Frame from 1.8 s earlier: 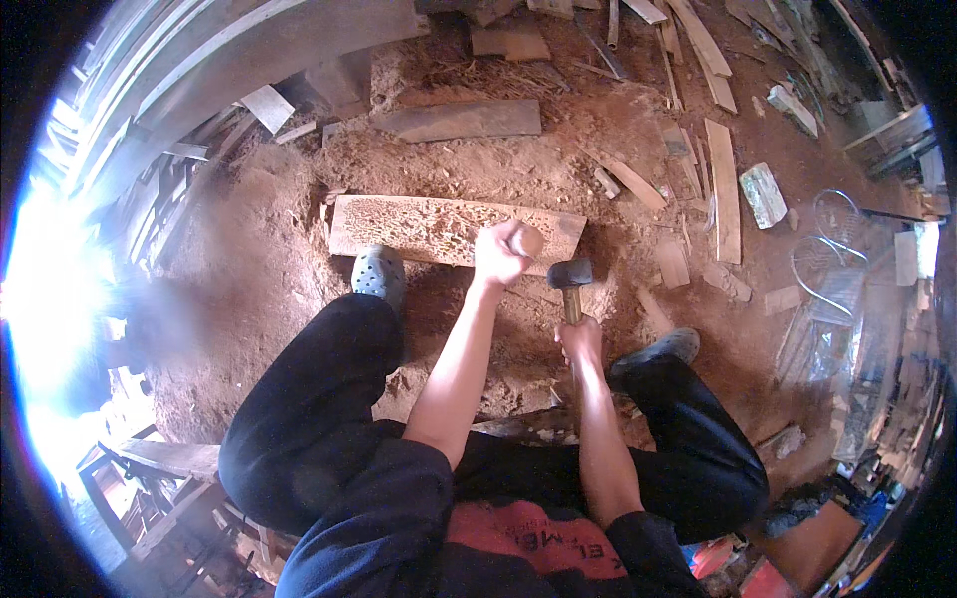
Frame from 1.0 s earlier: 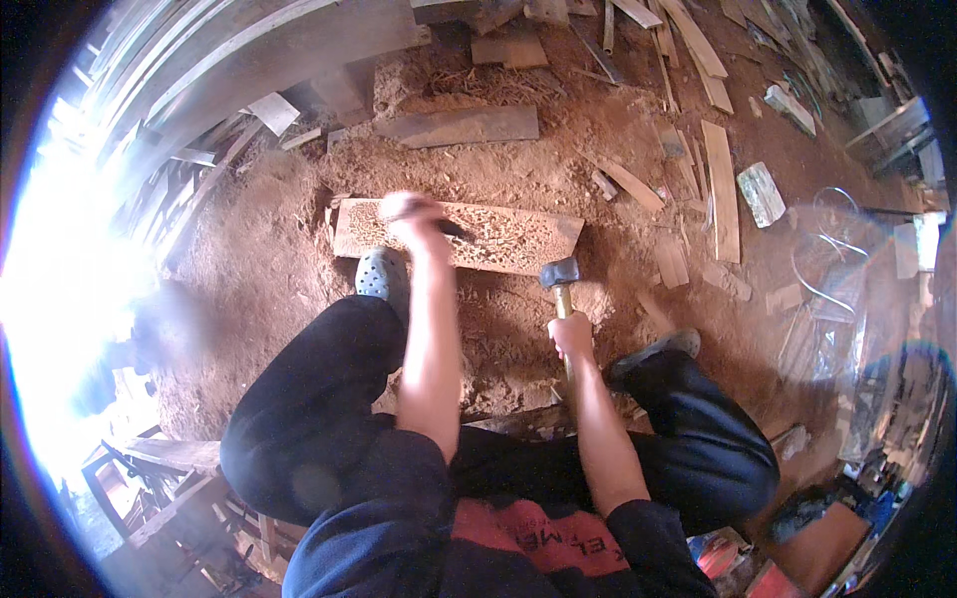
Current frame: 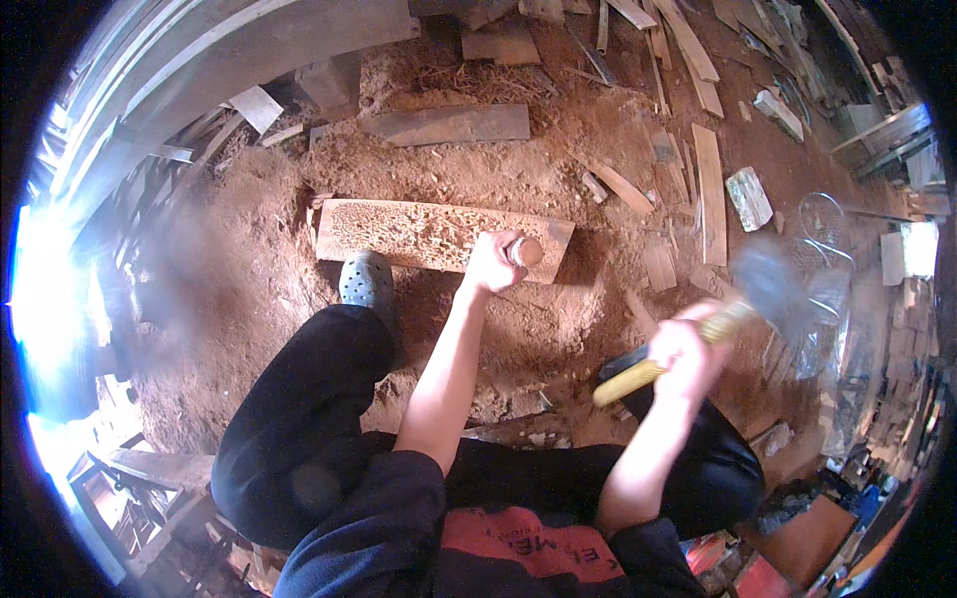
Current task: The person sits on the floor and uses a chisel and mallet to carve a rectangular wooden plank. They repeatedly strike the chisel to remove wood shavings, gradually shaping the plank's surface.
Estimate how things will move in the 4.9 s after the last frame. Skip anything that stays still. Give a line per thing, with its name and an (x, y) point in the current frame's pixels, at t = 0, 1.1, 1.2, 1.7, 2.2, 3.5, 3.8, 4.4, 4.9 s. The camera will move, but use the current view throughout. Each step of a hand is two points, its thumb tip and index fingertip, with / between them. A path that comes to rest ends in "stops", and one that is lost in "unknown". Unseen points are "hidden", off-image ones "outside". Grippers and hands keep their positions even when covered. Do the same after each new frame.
wooden-handled chisel: (514, 253) (433, 247) (430, 242) (539, 257) (514, 254) (425, 231) (419, 196) (477, 212) (508, 224)
metal-headed mallet with yellow handle: (706, 332) (559, 301) (553, 305) (550, 315) (576, 313) (578, 308) (552, 306) (552, 309) (603, 305)
left hand: (525, 267)/(522, 250) (440, 235)/(435, 231) (439, 234)/(434, 231) (576, 286)/(587, 267) (542, 266)/(547, 253) (425, 227)/(426, 215) (431, 200)/(426, 190) (497, 221)/(496, 216) (523, 239)/(519, 225)
right hand: (665, 321)/(682, 321) (549, 324)/(555, 327) (546, 327)/(551, 329) (544, 324)/(548, 330) (558, 334)/(564, 334) (557, 329)/(561, 334) (541, 330)/(545, 337) (543, 331)/(544, 338) (576, 323)/(585, 320)

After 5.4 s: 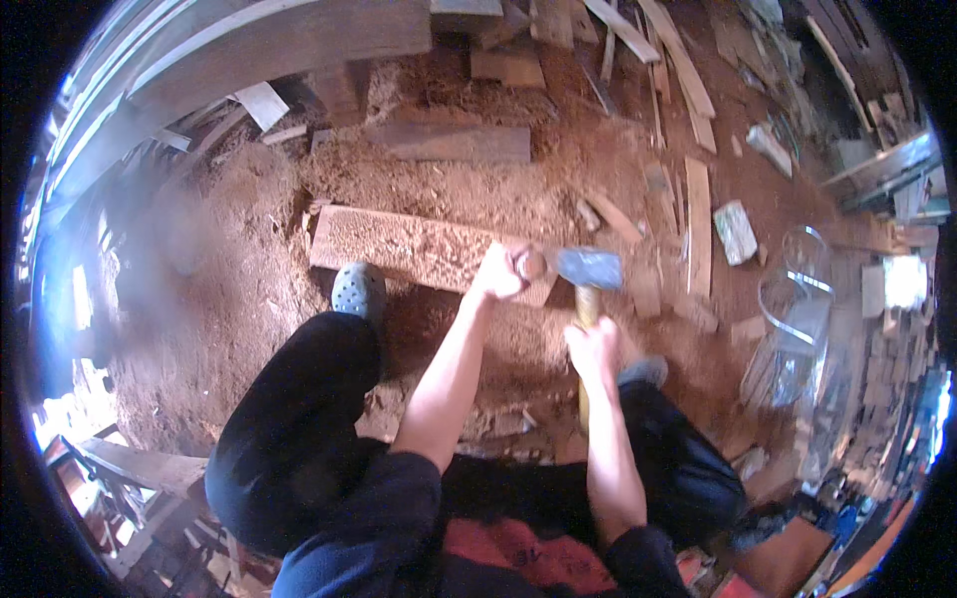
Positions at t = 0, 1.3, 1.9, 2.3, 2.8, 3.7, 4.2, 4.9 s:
wooden-handled chisel: (520, 265) (527, 273) (469, 243) (544, 272) (498, 276) (482, 284) (482, 276) (474, 284)
metal-headed mallet with yellow handle: (588, 309) (543, 330) (545, 328) (544, 331) (547, 330) (534, 329) (696, 376) (551, 319)
left hand: (531, 283)/(535, 267) (542, 287)/(539, 267) (489, 256)/(489, 244) (580, 297)/(585, 278) (524, 285)/(523, 272) (526, 292)/(518, 278) (506, 285)/(512, 267) (502, 285)/(503, 269)
right hand: (576, 333)/(587, 336) (536, 350)/(539, 352) (535, 352)/(535, 359) (532, 354)/(535, 360) (529, 350)/(535, 354) (519, 340)/(527, 347) (670, 354)/(682, 358) (526, 337)/(533, 344)

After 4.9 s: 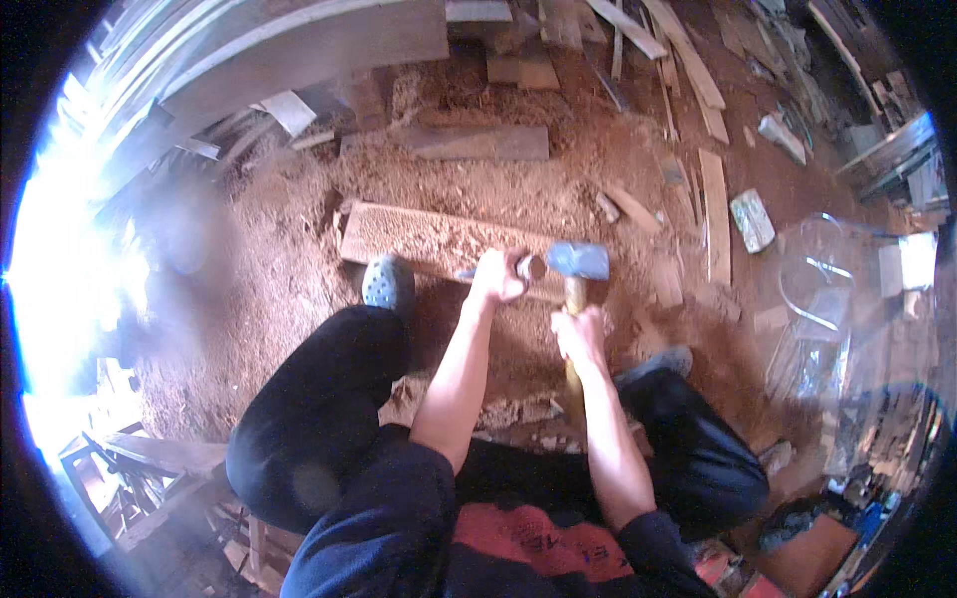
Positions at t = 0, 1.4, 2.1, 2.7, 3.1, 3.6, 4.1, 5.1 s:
wooden-handled chisel: (501, 271) (525, 279) (519, 272) (521, 272) (519, 268) (514, 271) (449, 242) (548, 290)
metal-headed mallet with yellow handle: (576, 300) (563, 319) (725, 358) (698, 344) (590, 320) (560, 326) stops
left hand: (527, 271)/(528, 256) (551, 290)/(552, 275) (545, 277)/(550, 264) (541, 278)/(546, 263) (536, 275)/(540, 258) (536, 278)/(537, 263) (450, 242)/(448, 231) (571, 304)/(571, 287)
right hand: (552, 318)/(559, 326) (556, 341)/(556, 349) (707, 340)/(716, 344) (668, 319)/(678, 321) (575, 339)/(576, 344) (557, 349)/(557, 356) stops

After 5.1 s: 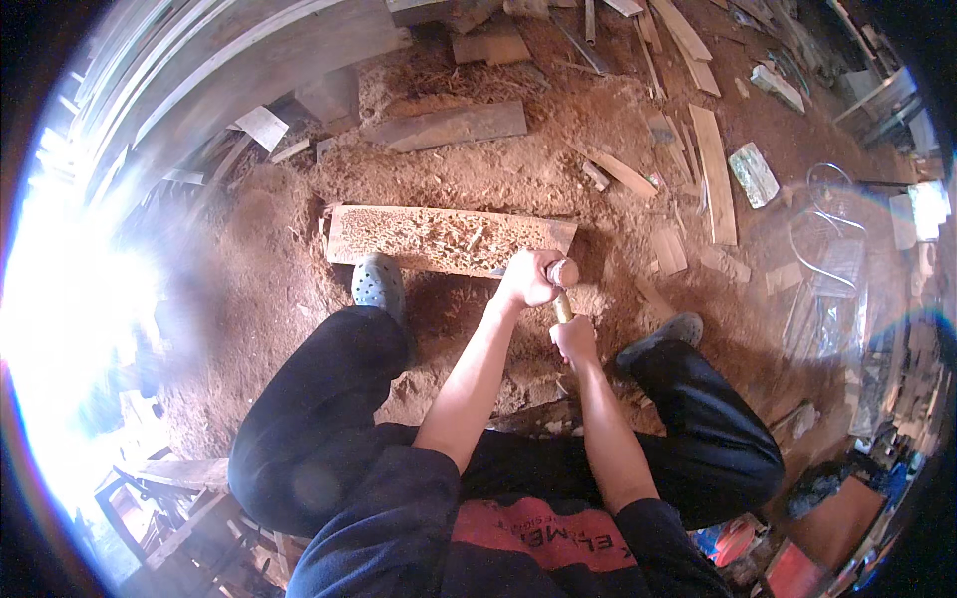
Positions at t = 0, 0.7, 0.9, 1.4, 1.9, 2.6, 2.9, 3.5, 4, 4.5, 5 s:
wooden-handled chisel: (537, 272) (539, 264) (538, 266) (532, 268) (463, 244) (524, 224) (452, 280) (456, 282) (494, 274) (541, 246) (535, 252)
metal-headed mallet with yellow handle: (564, 308) (736, 357) (605, 288) (603, 297) (582, 301) (564, 305) (564, 305) (568, 304) (570, 306) (572, 306) (748, 356)
left hand: (562, 283)/(561, 266) (564, 275)/(559, 254) (560, 279)/(561, 260) (562, 278)/(561, 259) (473, 246)/(469, 242) (535, 235)/(538, 216) (487, 254)/(474, 255) (494, 262)/(483, 260) (537, 276)/(532, 260) (558, 260)/(553, 244) (562, 261)/(559, 248)
right hand: (557, 331)/(561, 338) (706, 323)/(715, 328) (585, 311)/(599, 315) (582, 317)/(588, 324) (574, 323)/(578, 326) (560, 325)/(565, 327) (563, 326)/(565, 334) (564, 325)/(566, 333) (565, 326)/(568, 334) (565, 324)/(576, 329) (740, 331)/(751, 334)

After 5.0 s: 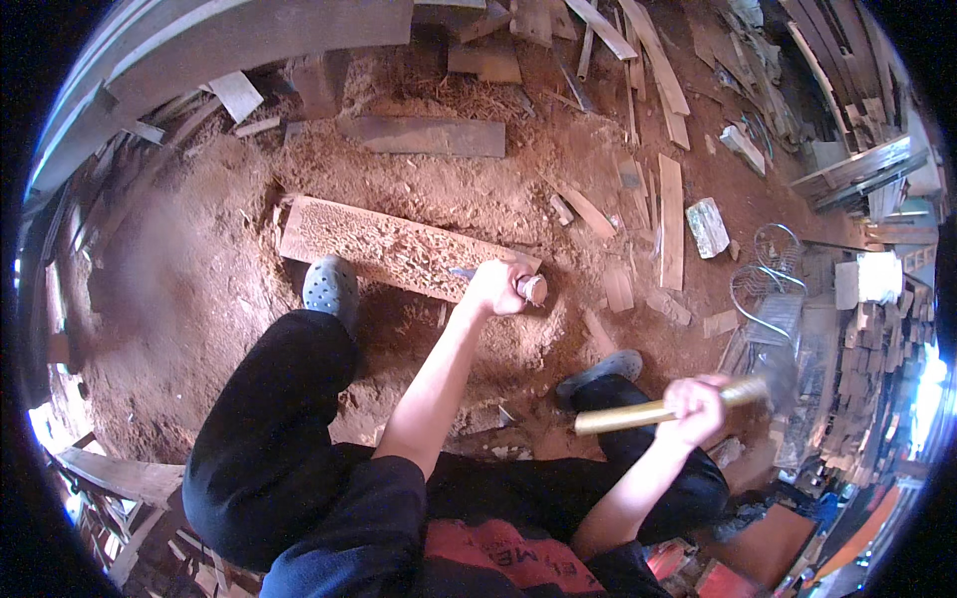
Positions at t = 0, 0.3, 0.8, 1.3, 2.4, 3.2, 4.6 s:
wooden-handled chisel: (501, 281) (498, 281) (493, 274) (478, 266) (498, 270) (511, 291) (522, 297)
metal-headed mallet with yellow handle: (703, 402) (556, 339) (538, 333) (547, 346) (523, 334) (508, 332) (611, 383)
left hand: (526, 294)/(525, 281) (527, 294)/(528, 281) (531, 291)/(527, 279) (497, 292)/(496, 268) (512, 278)/(508, 274) (522, 305)/(527, 289) (536, 311)/(540, 292)
right hand: (697, 380)/(707, 384) (534, 364)/(541, 359) (523, 346)/(531, 351) (520, 359)/(526, 361) (507, 353)/(508, 362) (491, 345)/(502, 356) (583, 375)/(591, 375)

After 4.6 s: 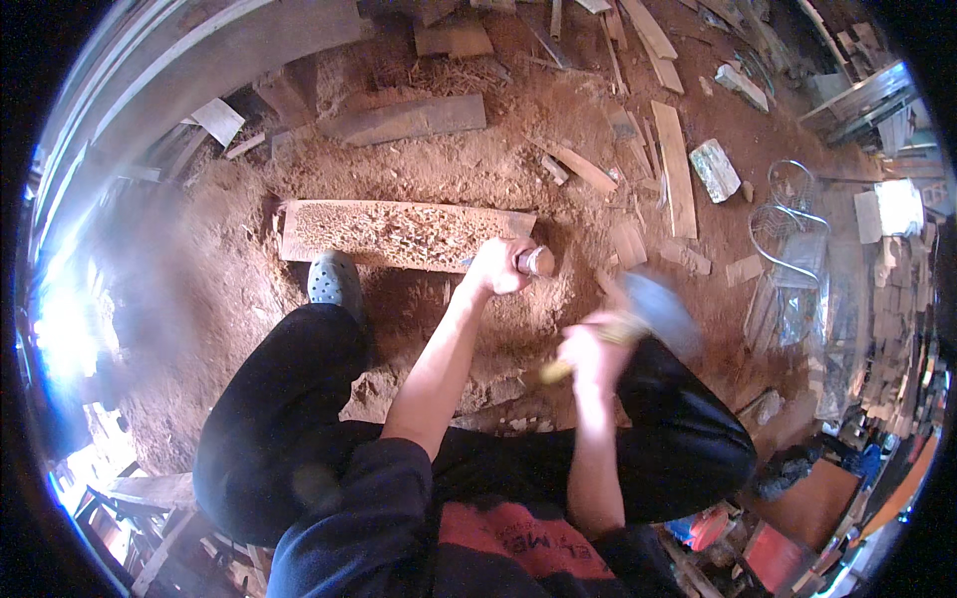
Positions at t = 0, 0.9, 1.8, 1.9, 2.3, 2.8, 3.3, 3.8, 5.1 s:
wooden-handled chisel: (513, 262) (404, 233) (502, 277) (504, 276) (503, 268) (504, 258) (500, 260) (461, 242) (470, 232)
metal-headed mallet with yellow handle: (615, 338) (542, 302) (518, 312) (520, 312) (556, 303) (623, 349) (648, 354) (553, 312) (520, 308)
left hand: (529, 274)/(532, 253) (421, 247)/(416, 226) (523, 295)/(529, 278) (525, 295)/(533, 279) (521, 287)/(531, 268) (522, 274)/(525, 253) (513, 277)/(514, 256) (473, 256)/(477, 244) (481, 249)/(482, 238)
right hand: (584, 333)/(592, 332) (532, 325)/(537, 329) (507, 320)/(515, 328) (507, 318)/(516, 329) (536, 321)/(542, 325) (587, 330)/(597, 331) (622, 326)/(630, 333) (535, 335)/(543, 337) (510, 331)/(511, 337)

